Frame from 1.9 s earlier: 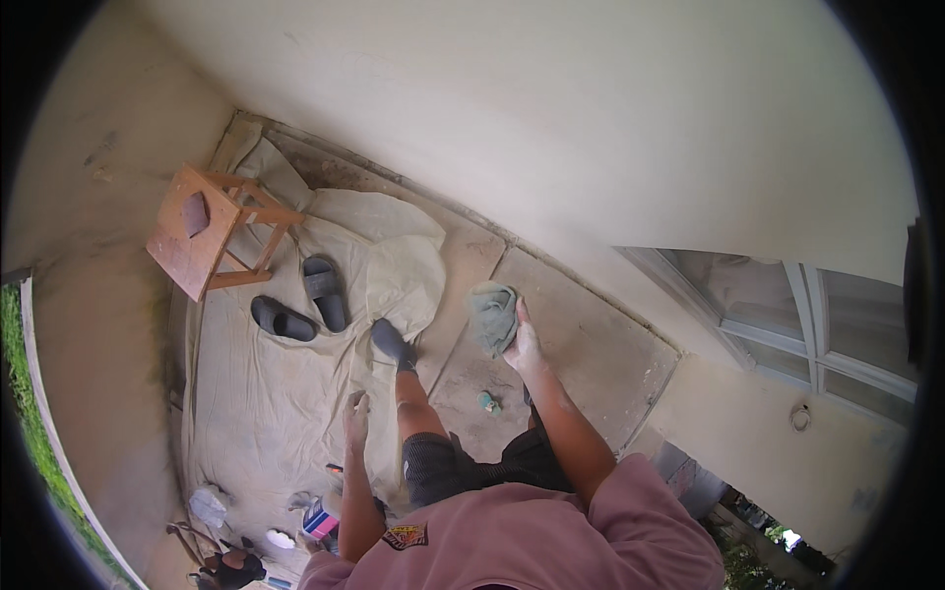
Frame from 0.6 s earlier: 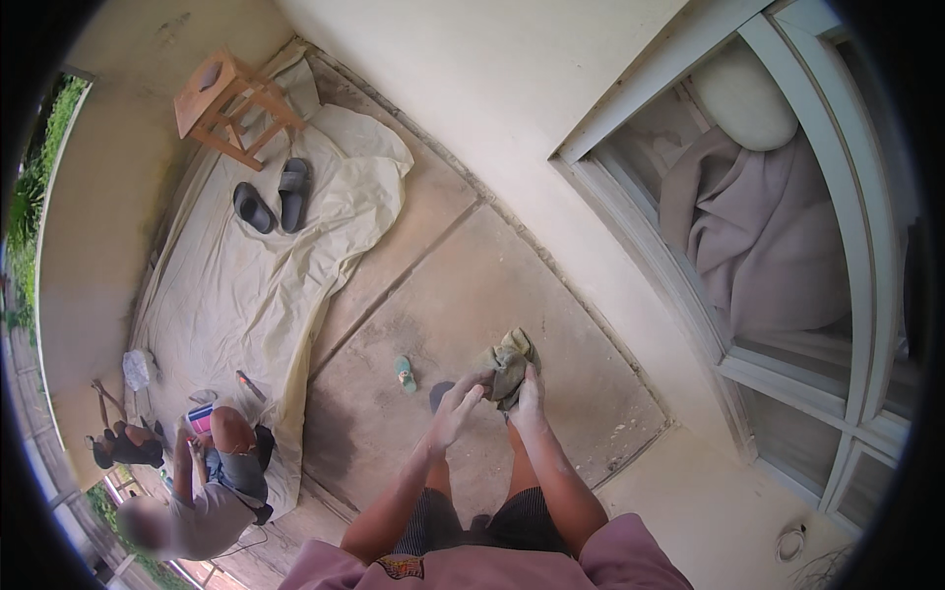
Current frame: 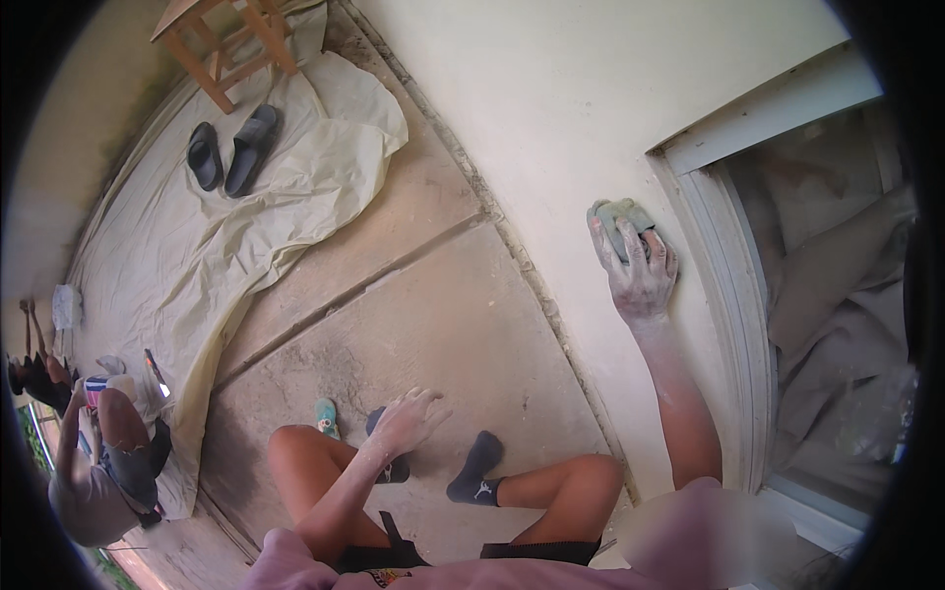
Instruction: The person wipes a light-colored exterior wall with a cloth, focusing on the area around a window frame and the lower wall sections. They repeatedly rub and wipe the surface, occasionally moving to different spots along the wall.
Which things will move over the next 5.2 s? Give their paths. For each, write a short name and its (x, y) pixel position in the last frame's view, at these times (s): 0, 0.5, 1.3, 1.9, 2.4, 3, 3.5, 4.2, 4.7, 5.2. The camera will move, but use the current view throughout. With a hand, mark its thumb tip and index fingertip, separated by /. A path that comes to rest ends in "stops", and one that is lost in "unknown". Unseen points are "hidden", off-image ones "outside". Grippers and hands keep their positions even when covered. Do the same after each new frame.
gray-green cloth: (622, 224) (616, 144) (445, 294) (466, 293) (461, 288) (479, 299) (471, 295) (463, 282) (445, 304) (532, 324)
left hand: (449, 412)/(436, 396) (460, 375)/(450, 347) (433, 283)/(432, 279) (450, 297)/(452, 276) (431, 269)/(429, 248) (455, 282)/(461, 283) (441, 294)/(439, 275) (426, 246)/(432, 253) (420, 256)/(423, 259) (497, 353)/(498, 331)
right hand: (611, 247)/(608, 214) (585, 178)/(573, 145) (464, 275)/(449, 270) (476, 286)/(480, 271) (479, 292)/(475, 278) (497, 304)/(491, 272) (503, 275)/(489, 266) (493, 291)/(497, 269) (437, 323)/(451, 312) (560, 325)/(556, 303)

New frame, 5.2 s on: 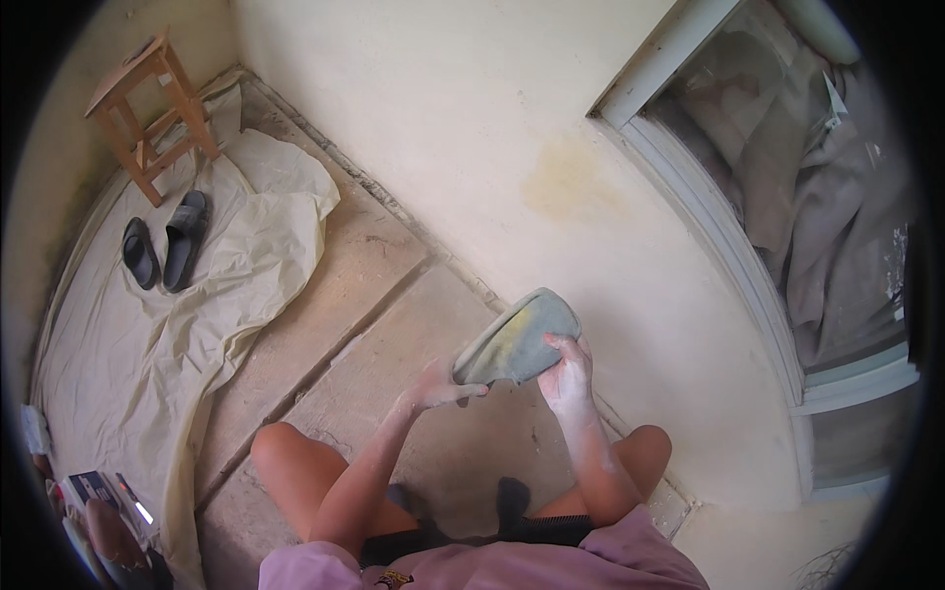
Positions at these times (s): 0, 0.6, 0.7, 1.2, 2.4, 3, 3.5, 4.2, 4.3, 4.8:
gray-green cloth: (517, 339) (567, 347) (563, 338) (521, 283) (574, 218) (533, 175) (636, 257) (621, 257) (575, 198) (669, 301)
left hand: (488, 384)/(480, 364) (572, 382)/(573, 391) (570, 385)/(572, 392) (541, 354)/(549, 360) (577, 340)/(589, 338) (542, 316)/(557, 315) (482, 309)/(496, 305) (399, 296)/(415, 290) (391, 320)/(406, 315) (407, 307)/(412, 304)
right hand: (550, 322)/(534, 306) (564, 352)/(550, 329) (556, 341)/(545, 317) (527, 290)/(515, 264) (555, 238)/(570, 215) (530, 187)/(544, 161) (619, 249)/(649, 236) (581, 248)/(602, 245) (538, 199)/(545, 179) (648, 301)/(666, 294)

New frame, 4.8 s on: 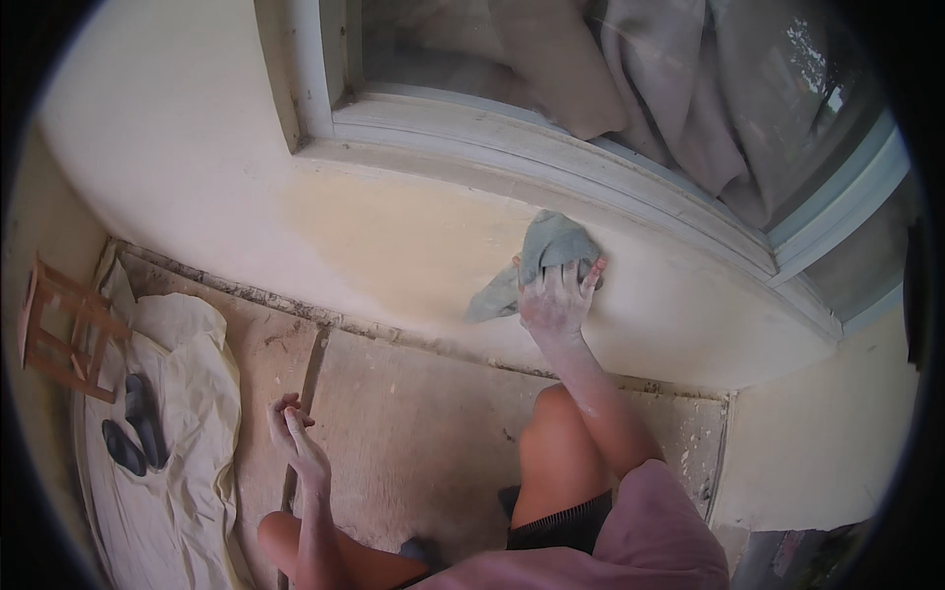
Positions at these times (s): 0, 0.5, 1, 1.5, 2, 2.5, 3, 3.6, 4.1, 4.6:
gray-green cloth: (549, 251) (521, 235) (574, 275) (569, 286) (673, 294) (559, 261) (712, 311) (700, 319) (663, 321) (782, 349)
left hand: (285, 407)/(295, 398) (351, 397)/(351, 385) (467, 329)/(471, 283) (406, 396)/(406, 364) (370, 408)/(366, 377) (455, 403)/(449, 367) (536, 379)/(534, 348) (652, 390)/(662, 356) (675, 420)/(685, 389) (683, 414)/(695, 383)
right hand: (525, 264)/(541, 246) (513, 260)/(511, 246) (566, 297)/(565, 277) (517, 298)/(535, 277) (635, 279)/(682, 270) (538, 295)/(531, 267) (689, 303)/(707, 301) (671, 310)/(677, 305) (635, 311)/(646, 301) (774, 326)/(758, 325)

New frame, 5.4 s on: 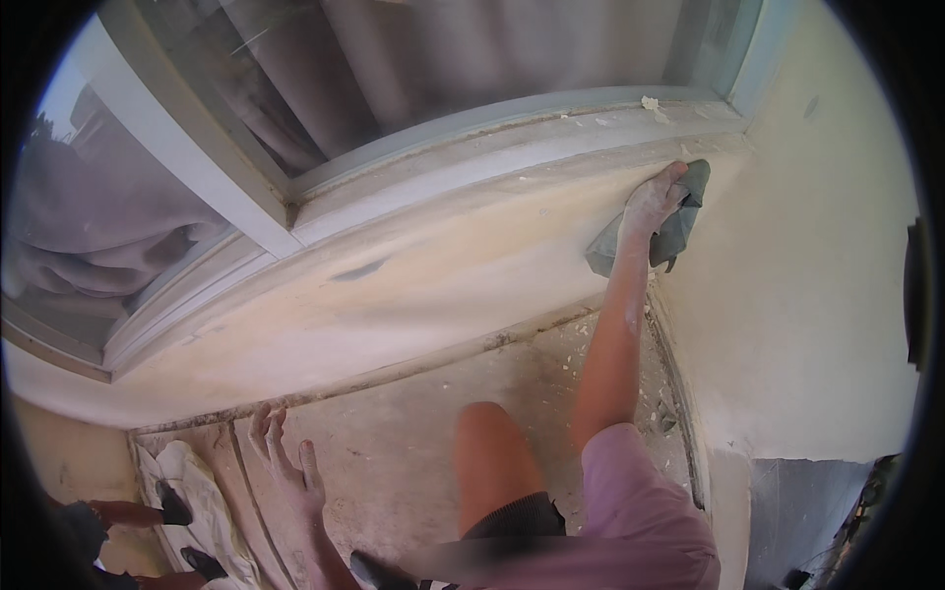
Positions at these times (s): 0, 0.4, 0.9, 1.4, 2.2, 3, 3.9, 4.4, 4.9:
gray-green cloth: (672, 224) (559, 239) (718, 194) (661, 221) (647, 298) (666, 340) (616, 318) (622, 329) (729, 188)
left hand: (301, 441)/(279, 411) (337, 407)/(310, 371) (368, 351)/(352, 298) (359, 351)/(361, 289) (412, 372)/(404, 317) (640, 303)/(644, 300) (605, 307)/(624, 314) (614, 325)/(603, 307) (462, 322)/(464, 290)
right hand: (669, 166)/(665, 168) (514, 226)/(523, 212) (691, 159)/(720, 155) (654, 176)/(667, 174) (710, 246)/(686, 251) (683, 347)/(683, 347) (631, 346)/(636, 319) (650, 328)/(633, 316) (738, 193)/(759, 195)

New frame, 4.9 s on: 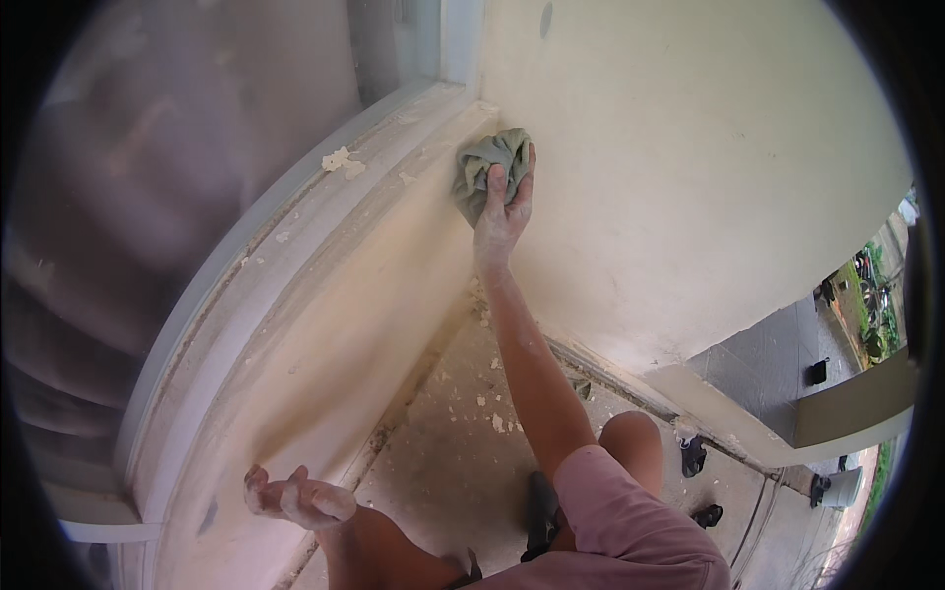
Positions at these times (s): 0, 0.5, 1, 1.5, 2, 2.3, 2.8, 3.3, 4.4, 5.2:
gray-green cloth: (490, 165) (463, 150) (437, 209) (407, 284) (344, 459) (313, 505) (276, 499) (284, 489) (221, 565) (224, 578)
left hand: (313, 497)/(292, 468) (254, 493)/(202, 499) (263, 419)/(213, 434) (317, 532)/(236, 517) (325, 508)/(312, 493) (295, 522)/(296, 496) (264, 534)/(260, 520) (267, 512)/(275, 490) (221, 588)/(219, 571) outside
right hand: (502, 166)/(529, 147) (477, 133)/(493, 129) (364, 284)/(378, 262) (330, 394)/(330, 358) (335, 465)/(327, 424) (315, 490)/(297, 465) (298, 459)/(284, 434) (295, 479)/(288, 458) (235, 565)/(225, 582) (240, 576)/(232, 589)

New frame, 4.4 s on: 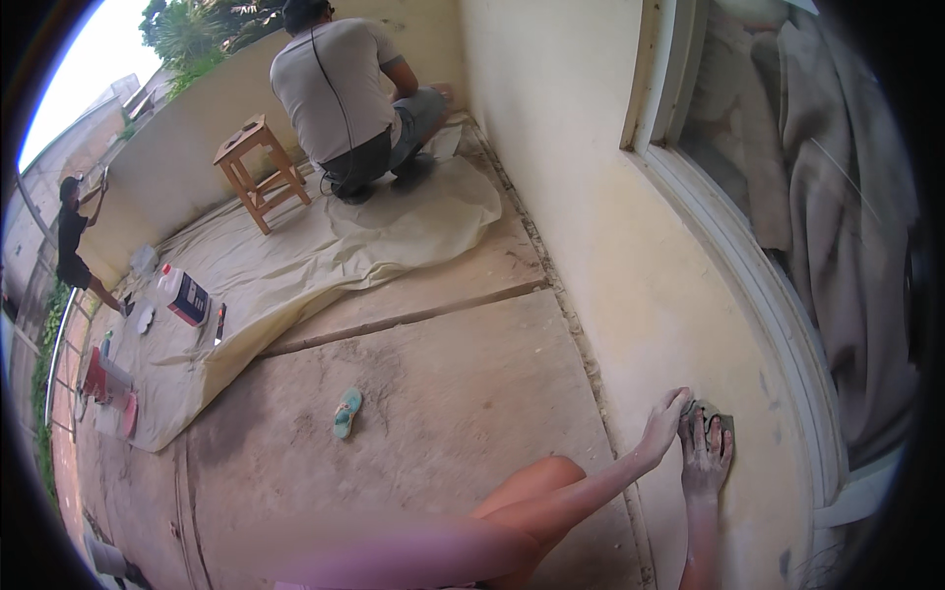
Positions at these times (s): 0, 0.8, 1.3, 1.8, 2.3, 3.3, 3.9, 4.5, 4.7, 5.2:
gray-green cloth: (707, 425) (677, 383) (661, 375) (639, 299) (609, 310) (579, 127) (569, 157) (609, 96) (600, 217) (552, 190)
left hand: (685, 390)/(685, 386) (638, 365)/(640, 360) (618, 365)/(617, 360) (579, 355)/(579, 354) (459, 330)/(465, 328) (391, 359)/(398, 354) (425, 271)/(428, 274) (523, 170)/(528, 176) (541, 176)/(551, 184) (515, 196)/(530, 202)
right hand: (694, 434)/(691, 410) (667, 403)/(662, 379) (654, 393)/(649, 367) (639, 315)/(630, 290) (601, 333)/(599, 320) (573, 142)/(570, 126) (553, 165)/(556, 154) (605, 116)/(598, 97) (601, 225)/(595, 208) (570, 148)/(576, 172)

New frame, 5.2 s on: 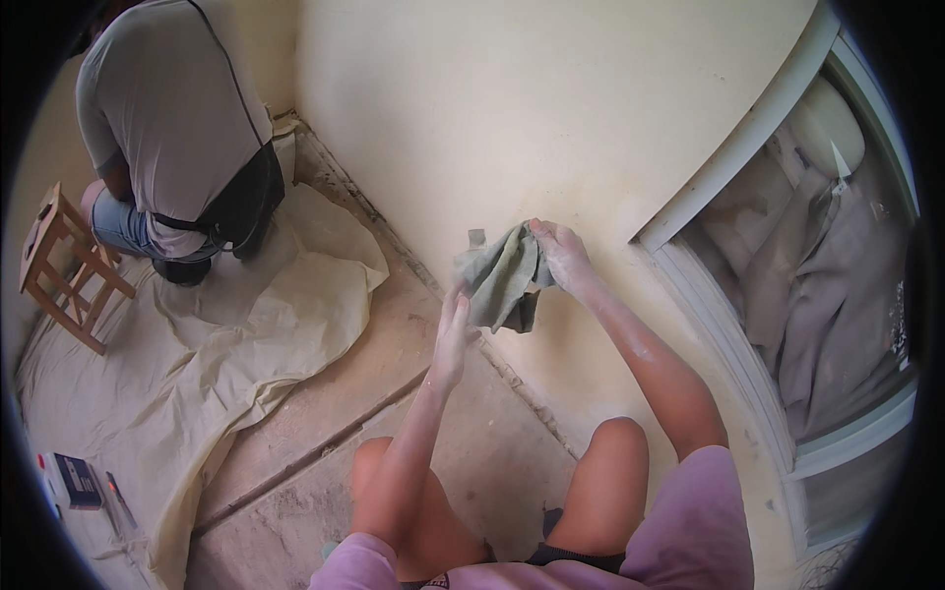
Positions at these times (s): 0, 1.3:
gray-green cloth: (505, 276) (549, 248)
left hand: (461, 296)/(466, 286) (421, 307)/(417, 290)
right hand: (530, 219)/(526, 243) (557, 267)/(540, 248)

